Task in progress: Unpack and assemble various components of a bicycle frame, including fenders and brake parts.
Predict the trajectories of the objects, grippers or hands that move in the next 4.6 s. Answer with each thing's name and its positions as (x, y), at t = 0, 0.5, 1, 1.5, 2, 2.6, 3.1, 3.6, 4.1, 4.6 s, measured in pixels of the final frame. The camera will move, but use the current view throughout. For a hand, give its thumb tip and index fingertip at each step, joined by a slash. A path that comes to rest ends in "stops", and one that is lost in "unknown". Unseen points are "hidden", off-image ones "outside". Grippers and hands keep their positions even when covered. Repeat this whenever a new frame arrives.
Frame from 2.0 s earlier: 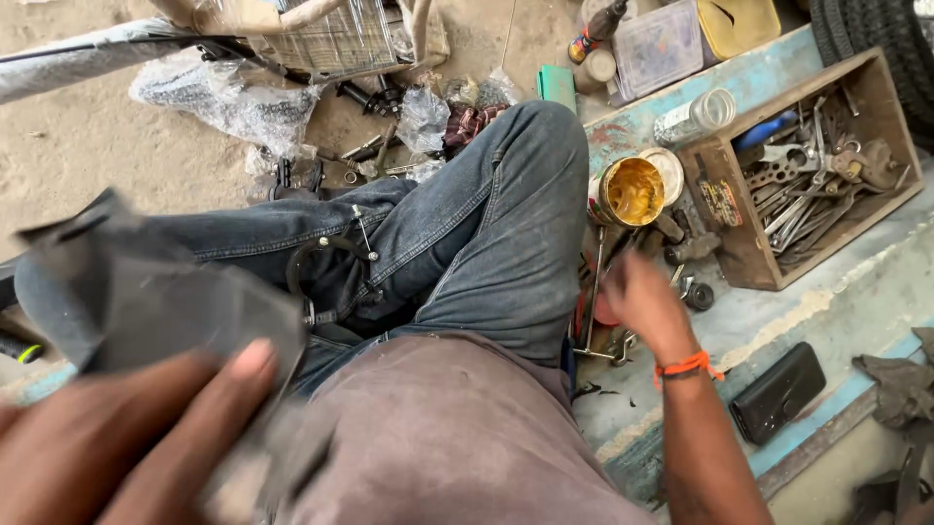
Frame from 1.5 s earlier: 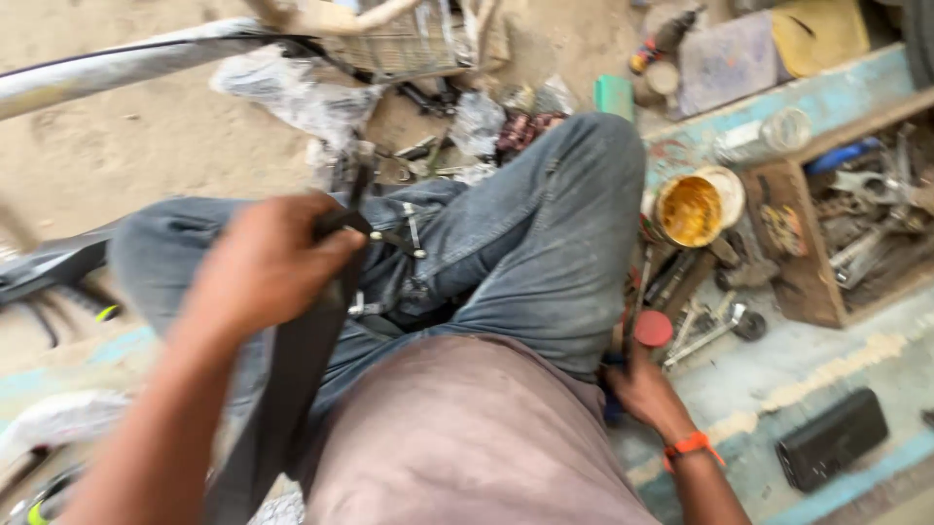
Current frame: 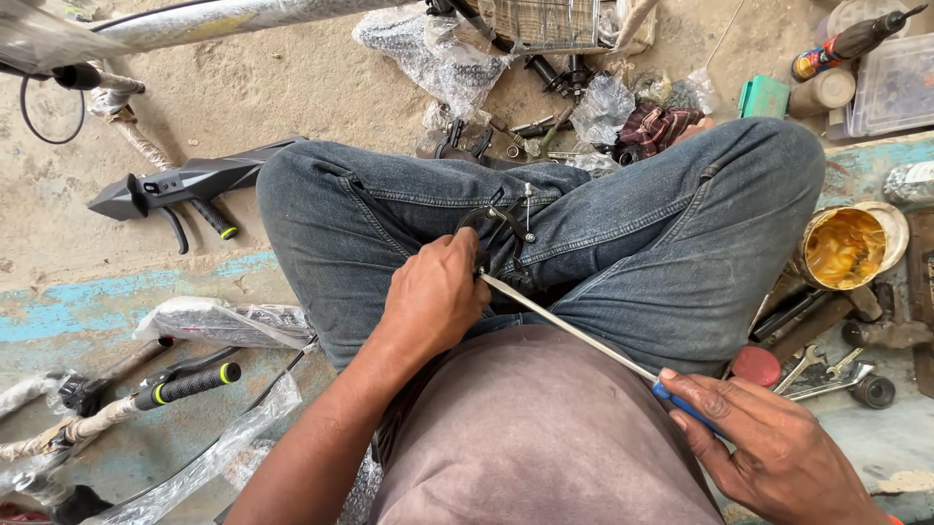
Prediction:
black plastic fender with metal bracket: (397, 411) (397, 412) (397, 411) (397, 411) (391, 415) (390, 412) (387, 411) (429, 289) (364, 304) (404, 318)
long blue-handled screwdriver: (616, 357) (611, 361) (611, 360) (613, 362) (626, 369) (630, 355) (613, 373) (772, 378) (760, 368) (760, 368)
left hand: (476, 279)/(465, 257) (481, 280)/(466, 262) (486, 283)/(468, 260) (477, 288)/(464, 264) (470, 287)/(461, 271) (474, 284)/(461, 268) (465, 290)/(456, 270) (463, 332)/(427, 247) (381, 282)/(351, 227) (392, 269)/(427, 228)
right hand: (677, 427)/(664, 377) (672, 432)/(662, 385) (674, 434)/(662, 385) (681, 446)/(662, 389) (700, 430)/(703, 389) (704, 418)/(694, 378) (685, 412)/(651, 383) (748, 424)/(778, 400) (716, 374)/(734, 358) (708, 337)/(716, 304)

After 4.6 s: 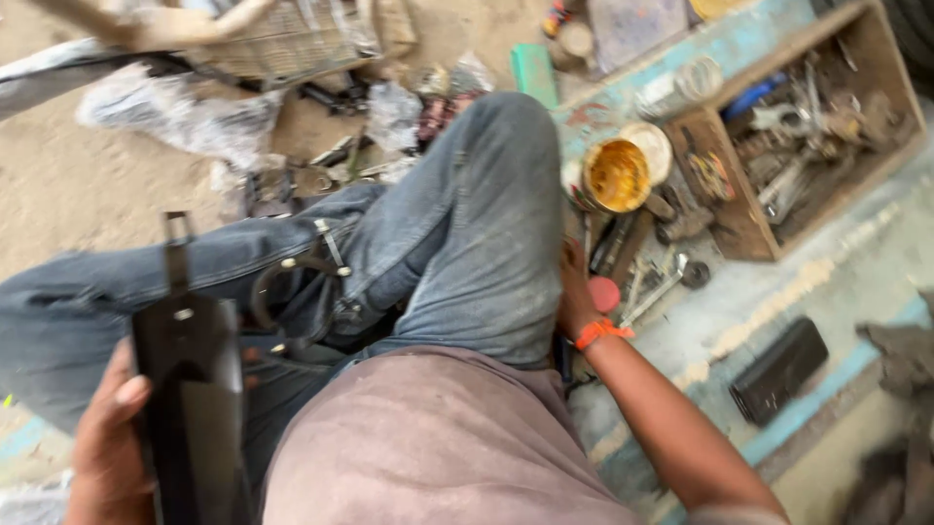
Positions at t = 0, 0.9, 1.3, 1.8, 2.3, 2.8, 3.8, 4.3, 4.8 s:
black plastic fender with metal bracket: (194, 420) (215, 377) (218, 392) (229, 439) (190, 470) (161, 487) (155, 371) (123, 399) (135, 389)
long blue-handled screwdriver: (576, 292) (576, 292) (576, 292) (576, 292) (576, 292) (576, 292) (592, 284) (647, 288) (417, 363)
yellow-handled pliers: hidden (536, 251) (533, 259) (655, 282) (408, 345) (584, 254) (572, 262) hidden hidden
left hand: (139, 383)/(193, 312) (180, 315)/(235, 290) (181, 322)/(219, 283) (178, 330)/(201, 314) (209, 381)/(195, 323) (92, 398)/(112, 368) (191, 374)/(145, 390) (169, 397)/(107, 408) (173, 397)/(123, 401)
right hand: (541, 280)/(535, 248) (500, 296)/(502, 296) (530, 274)/(534, 263) (595, 277)/(576, 231) (439, 383)/(460, 375) (570, 296)/(588, 298) (584, 306)/(599, 296) (608, 313)/(613, 292) (509, 406)/(456, 390)

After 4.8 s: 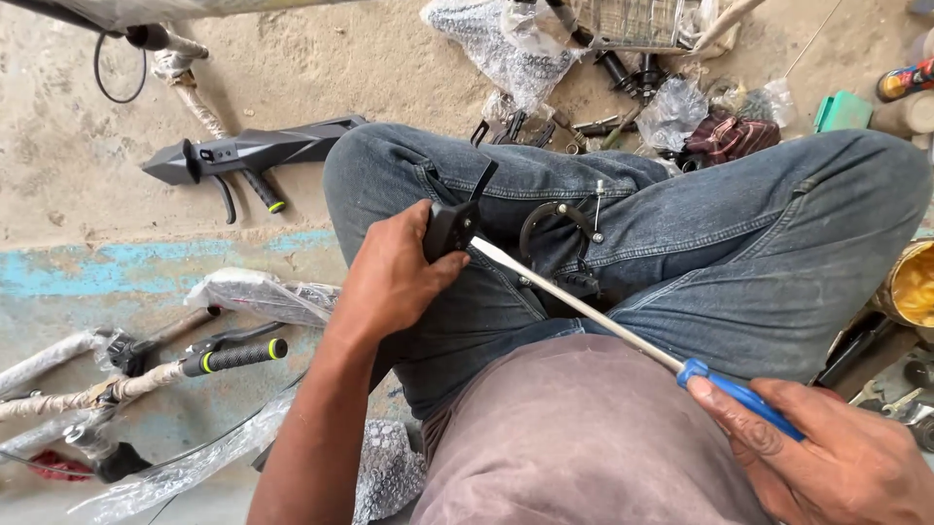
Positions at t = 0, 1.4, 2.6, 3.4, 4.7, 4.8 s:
black plastic fender with metal bracket: (442, 238) (452, 247) (571, 321) (868, 136) (803, 246) (811, 250)
long blue-handled screwdriver: (645, 347) (626, 342) hidden hidden hidden hidden
left hand: (464, 260)/(429, 242) (463, 265)/(440, 243) (867, 347)/(906, 219) (569, 43)/outside (494, 324)/(502, 347) (500, 327)/(506, 347)
right hand: (728, 438)/(693, 393) (691, 412)/(678, 360) (760, 300)/(848, 174) (824, 158)/(806, 128) (676, 253)/(697, 233) (679, 253)/(695, 230)

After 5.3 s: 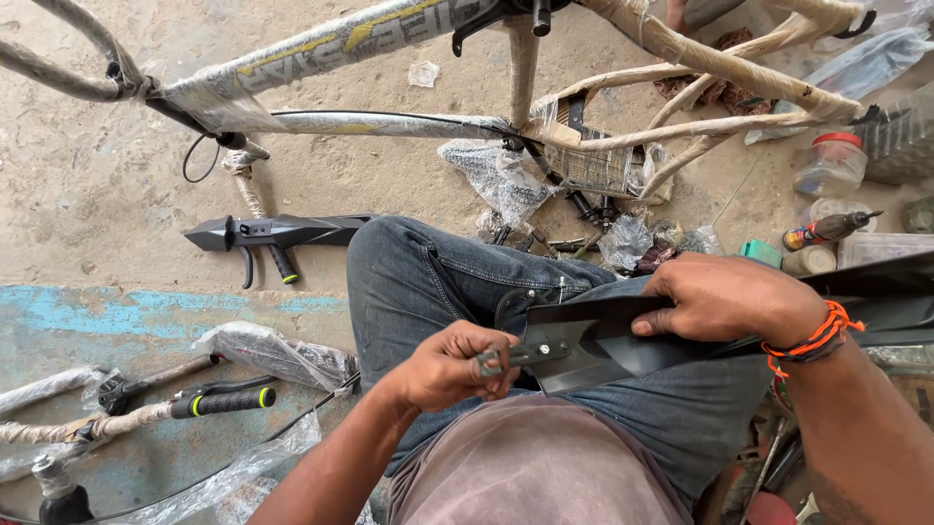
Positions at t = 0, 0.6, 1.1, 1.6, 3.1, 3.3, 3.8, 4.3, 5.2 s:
black plastic fender with metal bracket: (715, 335) (673, 336) (534, 210) (613, 190) (643, 156) (647, 156) (644, 148) (668, 151) (641, 147)
left hand: (496, 363)/(492, 384) (480, 350)/(493, 361) (434, 280)/(420, 292) (529, 251)/(510, 261) (454, 201)/(467, 193) (456, 206)/(469, 200) (459, 203)/(475, 201) (476, 213)/(481, 212) (525, 237)/(511, 224)
right hand: (633, 333)/(648, 318) (634, 319)/(644, 291) (576, 286)/(577, 291) (564, 224)/(562, 222) (621, 178)/(625, 169) (623, 179)/(625, 170) (617, 161)/(622, 162) (648, 153)/(643, 149) (606, 155)/(598, 154)

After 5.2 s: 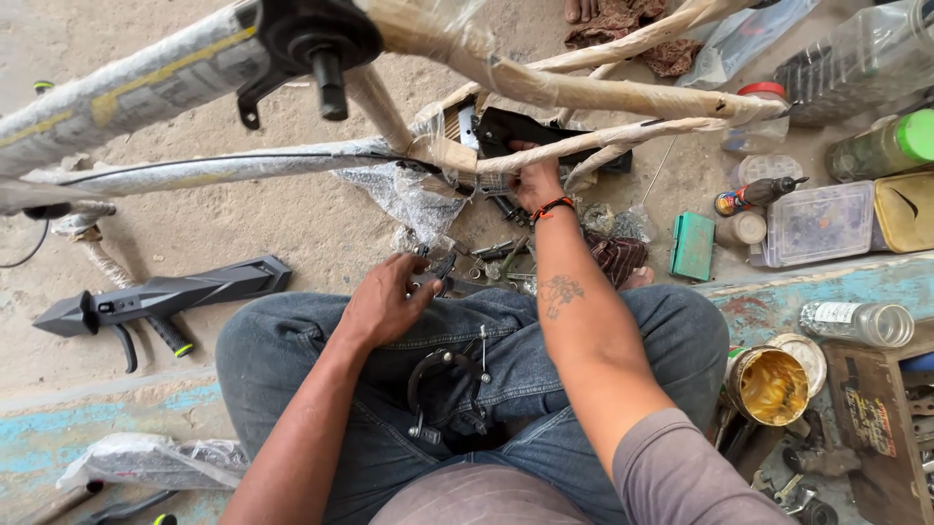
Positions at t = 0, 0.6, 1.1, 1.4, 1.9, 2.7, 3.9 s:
black brake caliper: (445, 391) (463, 381) (383, 316) (385, 316) (417, 320) (421, 320) (413, 324)
left hand: (438, 283)/(422, 264) (456, 369)/(446, 351) (400, 303)/(410, 297) (412, 302)/(422, 309) (433, 312)/(424, 291) (429, 312)/(422, 306) (425, 313)/(429, 303)
right hand: (523, 142)/(514, 140) (524, 214)/(540, 216) (451, 305)/(440, 292) (426, 303)/(429, 292) (439, 293)/(431, 287) (444, 302)/(433, 297) (447, 298)/(431, 292)

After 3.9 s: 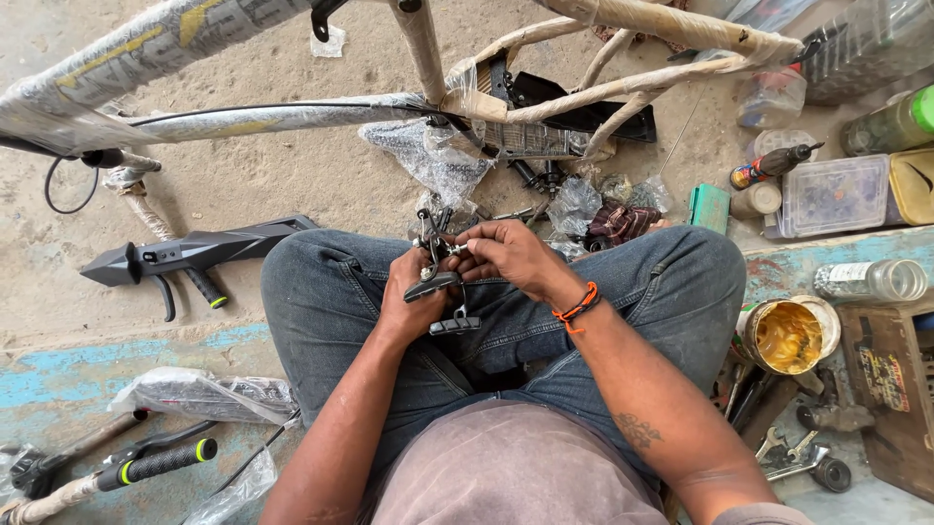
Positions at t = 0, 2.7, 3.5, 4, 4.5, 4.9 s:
black brake caliper: (441, 270) (420, 257) hidden hidden hidden (502, 231)
right hand: (473, 248)/(457, 244) (429, 288)/(426, 285) (445, 303)/(422, 277) unknown

